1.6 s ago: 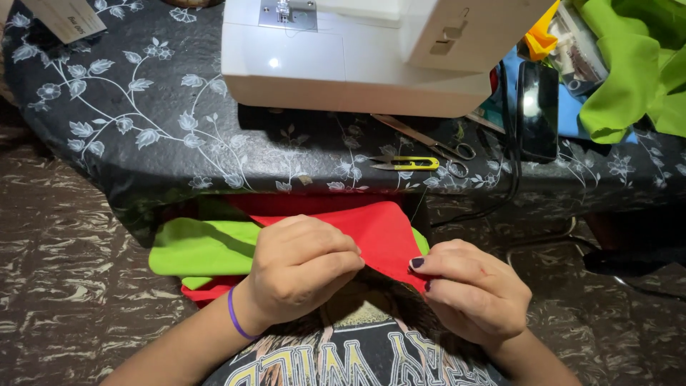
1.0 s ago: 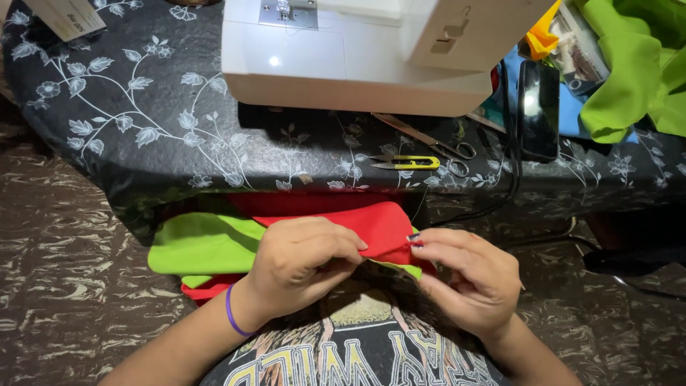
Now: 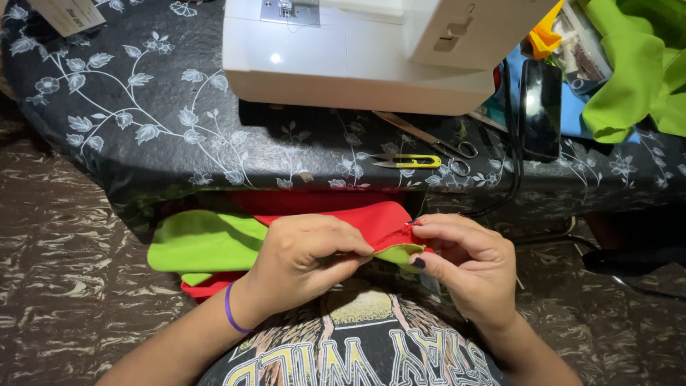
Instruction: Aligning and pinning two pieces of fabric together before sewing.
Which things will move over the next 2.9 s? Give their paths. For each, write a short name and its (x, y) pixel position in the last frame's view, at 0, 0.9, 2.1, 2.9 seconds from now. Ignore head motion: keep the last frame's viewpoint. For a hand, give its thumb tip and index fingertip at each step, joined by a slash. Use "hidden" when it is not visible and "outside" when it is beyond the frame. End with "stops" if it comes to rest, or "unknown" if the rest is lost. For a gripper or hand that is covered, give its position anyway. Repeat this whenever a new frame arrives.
red fabric piece: (370, 223) (369, 223) (377, 224) (389, 226)
left hand: (368, 258)/(369, 253) (370, 258)/(366, 257) (387, 257)/(389, 244) (398, 262)/(395, 253)
right hand: (413, 260)/(419, 233) (414, 253)/(418, 244) (417, 252)/(419, 248) (414, 255)/(418, 255)

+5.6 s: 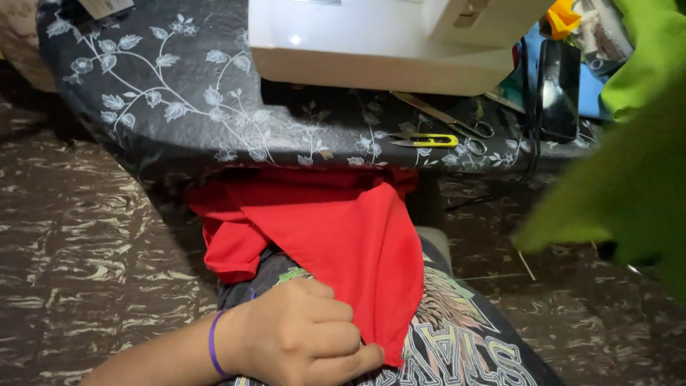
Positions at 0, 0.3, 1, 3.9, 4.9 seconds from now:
red fabric piece: (348, 247) (332, 234) (347, 227) (382, 227) (384, 246)
lime green fabric piece: hidden (411, 98) (240, 239) (243, 234) (245, 231)
left hand: (367, 351)/(377, 348) (343, 339)/(356, 333) (334, 285)/(342, 271) (358, 247)/(363, 240) (368, 240)/(365, 237)

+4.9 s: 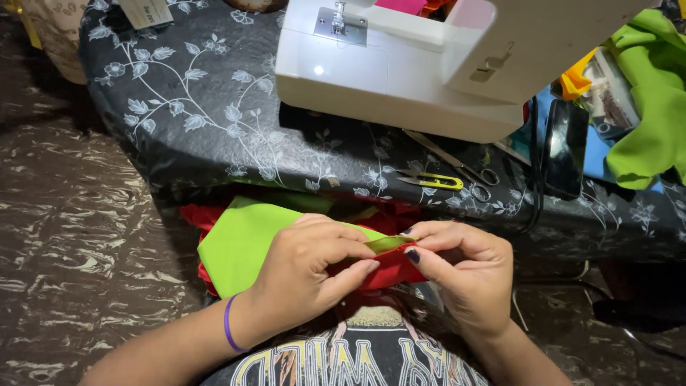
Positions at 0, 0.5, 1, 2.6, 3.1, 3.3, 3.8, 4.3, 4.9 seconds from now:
red fabric piece: (391, 270) (409, 253) (445, 239) (429, 238) (411, 267) (412, 267) (426, 244) (380, 260) (301, 271)
lime green fabric piece: (257, 238) (300, 226) (357, 217) (391, 200) (383, 225) (383, 226) (426, 210) (378, 223) (335, 239)
left hand: (377, 262)/(374, 260) (357, 273)/(345, 274) (354, 274)/(345, 270) (225, 244)/(223, 239) (224, 248)/(208, 232) (224, 248)/(206, 233) (185, 212)/(169, 208) (191, 222)/(187, 216) (222, 230)/(223, 226)
right hand: (411, 251)/(418, 248) (458, 227)/(467, 223) (548, 199)/(557, 200) (629, 214)/(629, 207) unknown

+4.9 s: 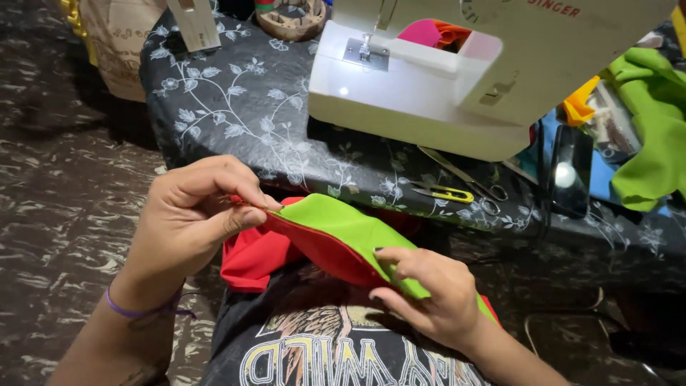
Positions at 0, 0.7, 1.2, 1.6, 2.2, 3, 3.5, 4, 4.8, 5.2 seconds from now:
red fabric piece: (327, 257) (320, 245) (329, 242) (325, 212) (293, 146) (359, 132) (366, 147) (349, 164) (390, 163) (385, 148)
lime green fabric piece: (359, 231) (334, 212) (354, 220) (344, 192) (381, 212) (380, 84) (363, 110) (340, 104) (379, 109) (382, 105)
left hand: (265, 212)/(266, 208) (269, 208)/(265, 204) (272, 205)/(263, 192) (268, 160)/(237, 152) (233, 35)/(217, 22) (369, 83)/(361, 81) (355, 124)/(351, 101) (255, 103)/(283, 85) (383, 122)/(374, 113) (373, 105)/(372, 111)
right hand: (377, 292)/(398, 278) (372, 255)/(377, 251) (396, 255)/(398, 258) (407, 227)/(397, 221) (368, 141)/(347, 126) (385, 95)/(387, 82) (393, 107)/(392, 98) (452, 111)/(454, 79) (407, 116)/(409, 97) (404, 120)/(402, 99)

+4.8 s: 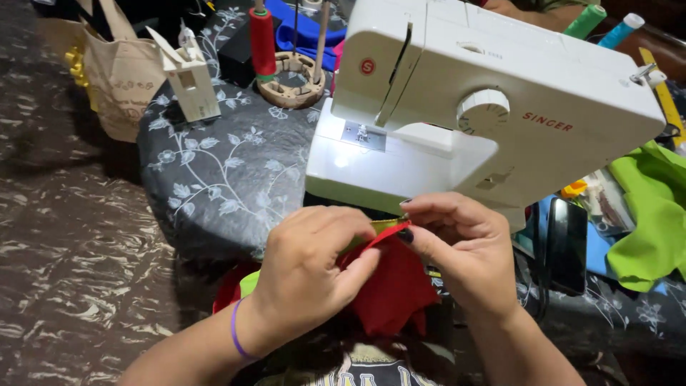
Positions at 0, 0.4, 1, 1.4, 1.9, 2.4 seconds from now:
red fabric piece: (388, 287) (382, 262) (377, 250) stops
lime green fabric piece: (377, 227) (380, 214) (379, 203) (412, 242) (385, 198) (381, 196)
left hand: (381, 247)/(372, 239) (371, 222)/(370, 223) (375, 211)/(367, 214) (372, 209)/(366, 205) (372, 200)/(370, 205) (370, 199)/(366, 206)
right hand: (406, 231)/(407, 210) (402, 225)/(400, 204) (394, 211)/(395, 209) (392, 202)/(393, 204) (393, 223)/(401, 214) (393, 221)/(397, 219)

